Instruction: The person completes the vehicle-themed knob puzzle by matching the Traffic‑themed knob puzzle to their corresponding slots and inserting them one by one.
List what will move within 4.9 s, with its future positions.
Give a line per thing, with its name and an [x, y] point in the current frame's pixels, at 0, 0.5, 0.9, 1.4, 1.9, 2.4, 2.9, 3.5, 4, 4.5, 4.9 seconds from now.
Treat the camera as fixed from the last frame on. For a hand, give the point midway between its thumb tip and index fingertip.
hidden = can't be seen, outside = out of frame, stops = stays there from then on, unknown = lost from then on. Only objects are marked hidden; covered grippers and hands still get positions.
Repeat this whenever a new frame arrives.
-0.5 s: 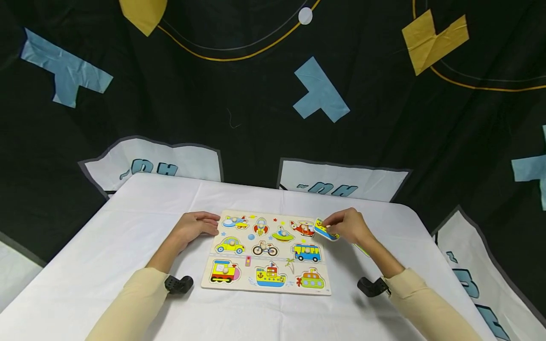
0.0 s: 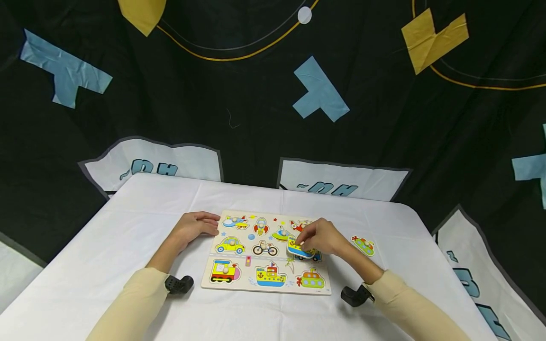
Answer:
yellow and blue ship puzzle piece: [301, 249] [283, 261] [272, 272] [270, 275] stops
right hand: [293, 244] [276, 258] [267, 268] [264, 273] [264, 275] [263, 275] [263, 275] [269, 256] [289, 236] [317, 225] [339, 223]

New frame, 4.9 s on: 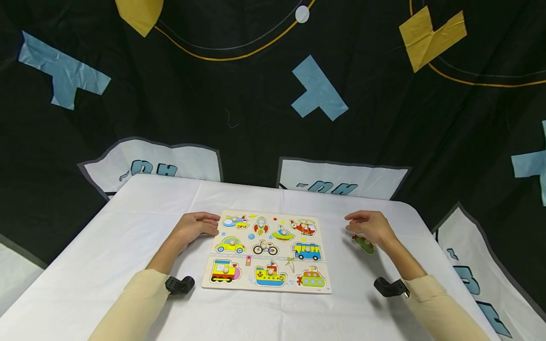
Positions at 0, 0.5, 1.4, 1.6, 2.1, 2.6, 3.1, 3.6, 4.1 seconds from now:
green submarine puzzle piece: [363, 244] [363, 244] [363, 244] [363, 244] [359, 243] [344, 244] [330, 254] [318, 270] [312, 279]
right hand: [339, 222] [356, 233] [358, 241] [358, 241] [353, 240] [338, 241] [323, 251] [312, 265] [305, 274]

